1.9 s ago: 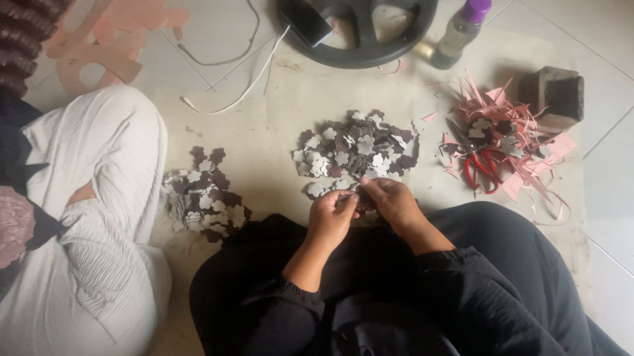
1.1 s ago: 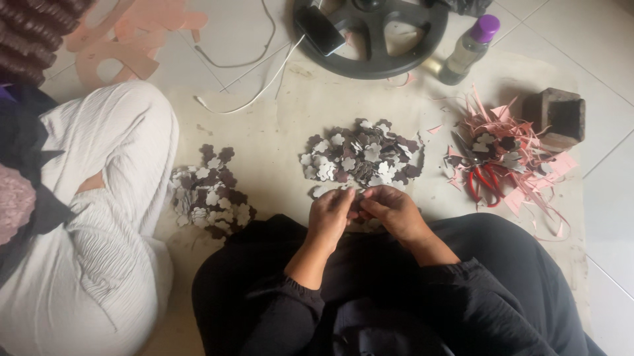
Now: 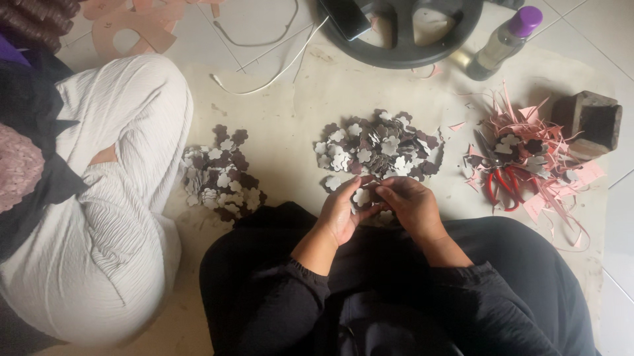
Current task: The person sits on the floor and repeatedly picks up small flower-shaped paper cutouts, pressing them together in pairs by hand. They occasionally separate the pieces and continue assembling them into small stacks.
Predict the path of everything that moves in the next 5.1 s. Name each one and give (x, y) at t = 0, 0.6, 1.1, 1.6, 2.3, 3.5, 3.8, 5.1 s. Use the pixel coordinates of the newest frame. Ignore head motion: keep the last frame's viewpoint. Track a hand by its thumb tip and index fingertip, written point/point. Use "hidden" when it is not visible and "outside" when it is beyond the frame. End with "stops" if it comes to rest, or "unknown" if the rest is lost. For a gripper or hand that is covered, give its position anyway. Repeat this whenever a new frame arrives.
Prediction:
small stack of flower cutouts: (365, 196) (377, 190) hidden hidden hidden hidden hidden hidden
left hand: (357, 179)/(371, 177) (367, 167)/(386, 173) (293, 157)/(291, 145) (288, 165)/(279, 156) (346, 203)/(347, 195) (366, 190)/(363, 186) (366, 191)/(367, 195) (334, 176)/(332, 166)
right hand: (383, 189)/(384, 186) (391, 186)/(391, 180) (433, 179)/(432, 175) (399, 203)/(396, 202) (379, 200)/(380, 202) (374, 193)/(379, 186) (375, 186)/(369, 194) (388, 202)/(406, 178)

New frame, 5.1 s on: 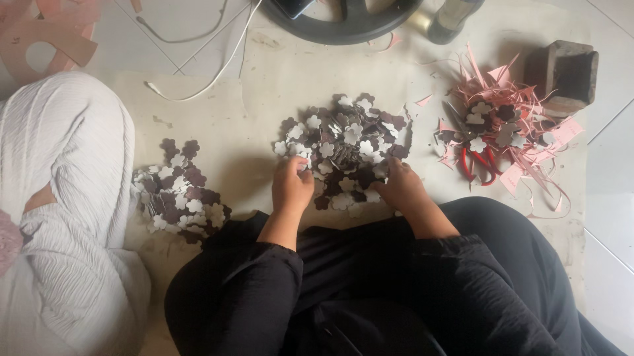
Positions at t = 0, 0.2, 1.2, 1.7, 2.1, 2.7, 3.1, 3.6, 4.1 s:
left hand: (308, 168)/(304, 157) (332, 173)/(337, 163) (359, 163)/(360, 169) (357, 167)/(354, 168) (357, 169)/(352, 167) (359, 171)/(357, 169) stops
right hand: (368, 185)/(384, 157) (366, 189)/(382, 158) (353, 172)/(352, 167) (353, 163)/(352, 169) (353, 162)/(357, 169) (356, 164)/(360, 170) (355, 160)/(364, 171) (353, 165)/(360, 173) (353, 166)/(360, 175)

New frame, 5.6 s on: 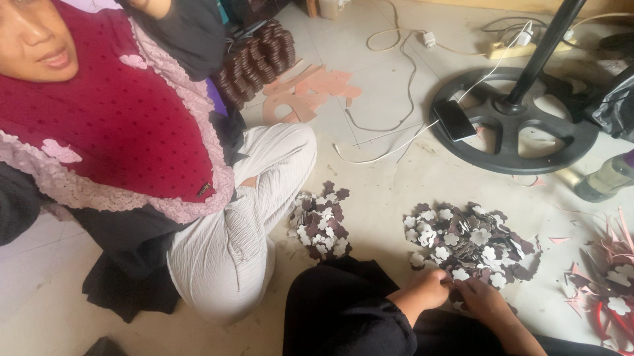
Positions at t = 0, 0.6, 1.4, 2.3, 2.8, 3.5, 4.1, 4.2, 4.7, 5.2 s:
small stack of flower cutouts: (455, 287) (451, 286) (452, 286) (452, 287) (452, 287) (456, 288) (455, 280) (458, 281) (438, 275) (442, 278)
left hand: (462, 283)/(454, 281) (460, 282)/(452, 279) (459, 285)/(452, 282) (461, 286)/(452, 283) (461, 286)/(452, 281) (466, 285)/(457, 281) (464, 273)/(462, 275) (462, 271)/(459, 273) (437, 256)/(444, 267) (440, 273)/(441, 263)
right hand: (449, 274)/(451, 285) (448, 274)/(451, 284) (448, 277)/(453, 287) (448, 278)/(449, 281) (448, 278)/(449, 284) (451, 278)/(454, 280) (463, 276)/(455, 279) (466, 276)/(460, 270) (452, 271)/(447, 268) (434, 280)/(438, 275)

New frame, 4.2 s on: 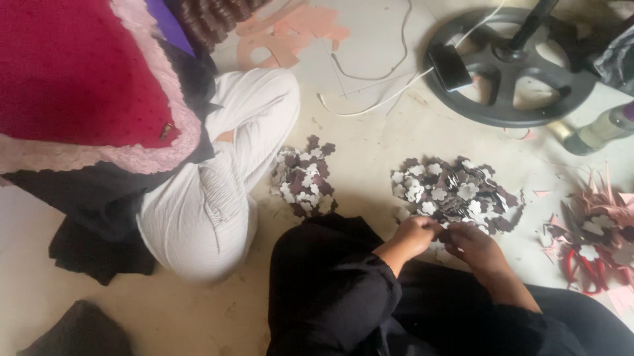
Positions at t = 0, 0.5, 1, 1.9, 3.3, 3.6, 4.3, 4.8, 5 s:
small stack of flower cutouts: (442, 234) (424, 229) (426, 231) (425, 234) (423, 232) (417, 231) hidden hidden hidden
left hand: (446, 225)/(443, 227) (423, 211)/(429, 221) (426, 227)/(426, 217) (428, 228)/(429, 230) (424, 230)/(423, 231) (416, 226)/(414, 228) (398, 207)/(398, 200) (267, 168)/(269, 170) (275, 178)/(271, 182)
right hand: (450, 229)/(444, 224) (437, 225)/(432, 222) (419, 233)/(423, 229) (426, 238)/(426, 230) (428, 237)/(431, 232) (433, 232)/(435, 230) (447, 228)/(446, 208) (455, 218)/(453, 214) (444, 223)/(440, 203)

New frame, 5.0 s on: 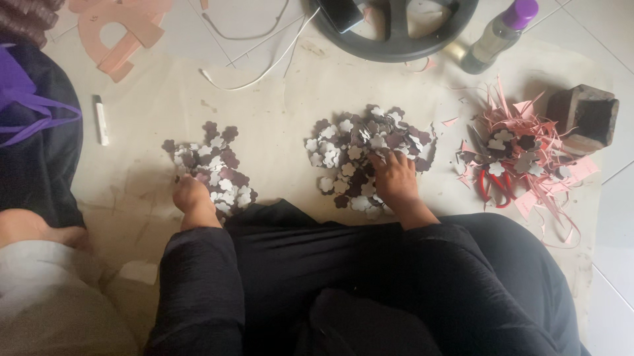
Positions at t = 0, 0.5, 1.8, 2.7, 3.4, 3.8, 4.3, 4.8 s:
small stack of flower cutouts: hidden hidden (359, 184) (372, 185) (362, 177) (366, 173) (362, 178) (369, 171)
left hand: (196, 175)/(194, 181) (293, 160)/(277, 137) (338, 164)/(356, 171) (367, 190)/(369, 188) (363, 187)/(361, 173) (349, 176)/(357, 173) (341, 162)/(355, 167) (357, 181)/(358, 168)
right hand: (378, 170)/(369, 153) (388, 148)/(389, 142) (369, 179)/(362, 182) (381, 165)/(370, 179) (372, 176)/(373, 175) (382, 167)/(376, 172) (375, 171)/(370, 173) (382, 173)/(381, 170)

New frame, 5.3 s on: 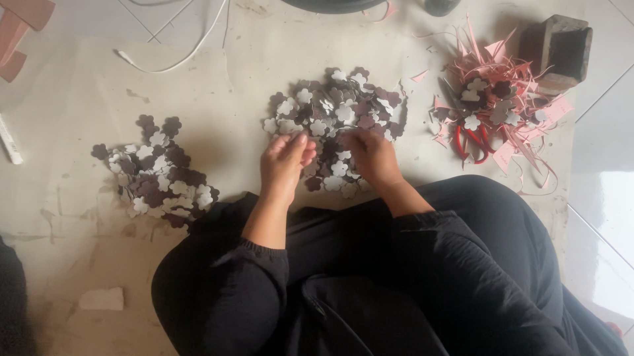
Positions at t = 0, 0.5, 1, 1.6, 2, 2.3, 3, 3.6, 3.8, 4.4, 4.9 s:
left hand: (305, 134)/(306, 133) (296, 140)/(293, 151) (327, 151)/(329, 150) (300, 133)/(331, 152) (293, 137)/(317, 144) (294, 139)/(302, 141) (340, 162)/(337, 162) (299, 153)/(297, 146) (298, 149)/(302, 148) (334, 154)/(334, 153) (323, 145)/(330, 151)
right hand: (346, 139)/(345, 137) (334, 150)/(333, 140) (350, 139)/(335, 150) (352, 145)/(345, 146) (343, 139)/(343, 135) (340, 169)/(330, 157) (345, 148)/(344, 152) (324, 167)/(324, 158) (326, 157)/(327, 146) (346, 138)/(340, 153) (338, 149)/(335, 145)

